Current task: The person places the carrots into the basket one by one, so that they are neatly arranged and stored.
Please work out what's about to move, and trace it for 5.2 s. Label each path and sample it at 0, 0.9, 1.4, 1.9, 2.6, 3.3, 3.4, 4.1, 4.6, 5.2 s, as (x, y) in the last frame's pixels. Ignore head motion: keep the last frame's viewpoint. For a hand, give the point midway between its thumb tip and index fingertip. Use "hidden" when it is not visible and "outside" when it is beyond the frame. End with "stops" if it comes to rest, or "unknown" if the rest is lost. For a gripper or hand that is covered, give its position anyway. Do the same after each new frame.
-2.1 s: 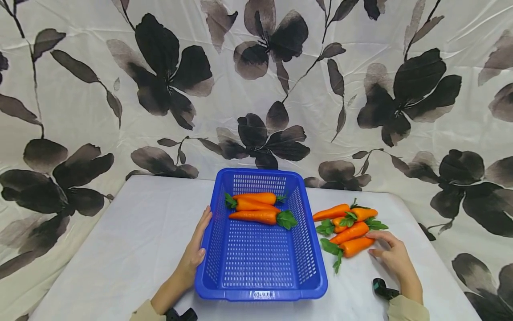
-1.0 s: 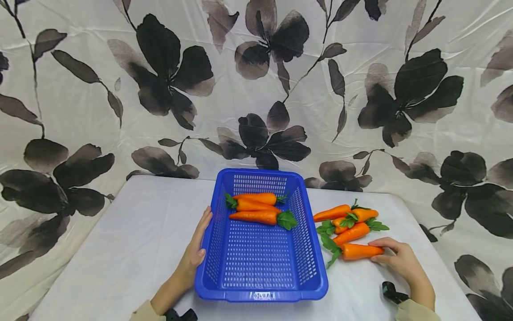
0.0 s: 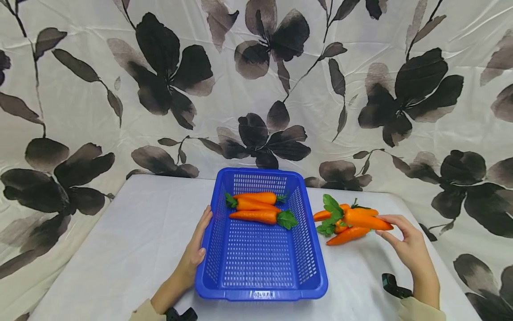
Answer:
orange carrot with green leaves: (363, 220) (336, 186) (302, 174) (264, 190) (253, 218) (255, 227) stops
right hand: (367, 223) (344, 192) (311, 180) (275, 190) (263, 213) (264, 227) (265, 227) (262, 224) (260, 221) (266, 209)

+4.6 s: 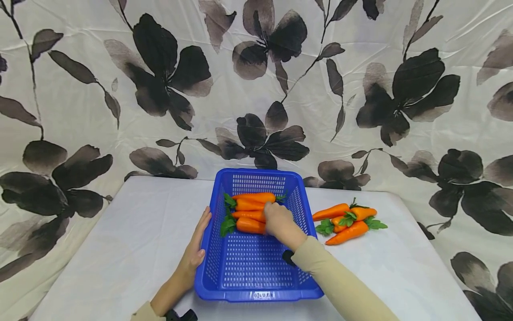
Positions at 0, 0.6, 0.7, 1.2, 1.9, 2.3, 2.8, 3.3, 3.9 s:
right hand: (260, 221) (265, 210) (268, 208) (297, 193) (361, 189) (369, 203) (359, 220) (354, 228) (351, 231)

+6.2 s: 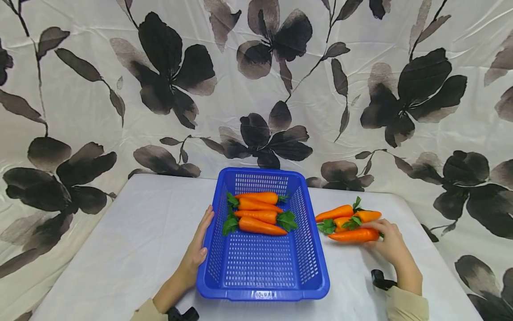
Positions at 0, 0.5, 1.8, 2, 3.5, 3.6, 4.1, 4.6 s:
slender orange carrot with green leaves: (357, 235) (359, 225) (293, 194) (280, 198) (256, 238) stops
right hand: (354, 232) (354, 226) (293, 197) (281, 200) (257, 231) (258, 229) (269, 221) (309, 206)

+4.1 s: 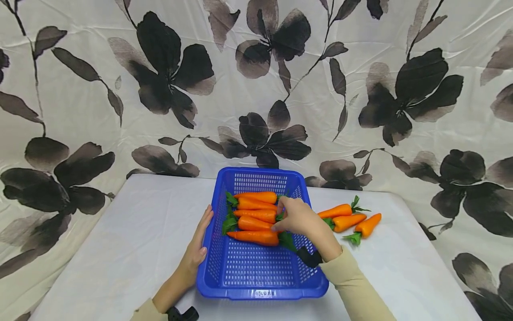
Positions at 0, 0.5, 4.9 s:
right hand: (268, 220) (308, 205) unknown

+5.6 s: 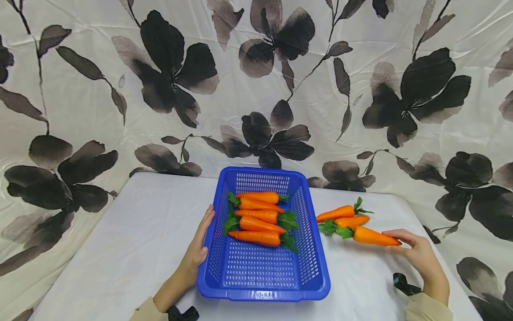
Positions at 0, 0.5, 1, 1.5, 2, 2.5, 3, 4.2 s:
light orange carrot with green leaves: (373, 237) (373, 215) (356, 192) (320, 187) (280, 195) (259, 219) (253, 241) (255, 248)
right hand: (262, 199) (376, 219) (363, 201) (328, 197) (287, 201) (267, 219) (259, 237) (263, 249)

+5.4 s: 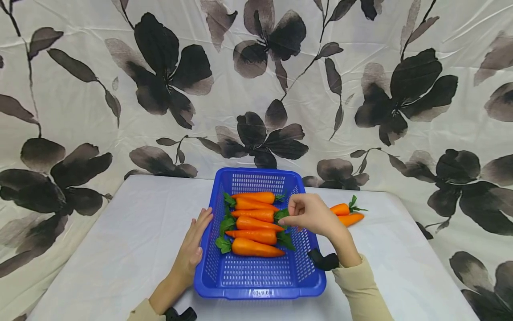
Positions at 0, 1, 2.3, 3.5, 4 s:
short orange carrot with green leaves: (349, 219) (349, 219) (340, 219) (343, 231) (342, 233)
right hand: (279, 219) (358, 193) (348, 218) (347, 232) (349, 237)

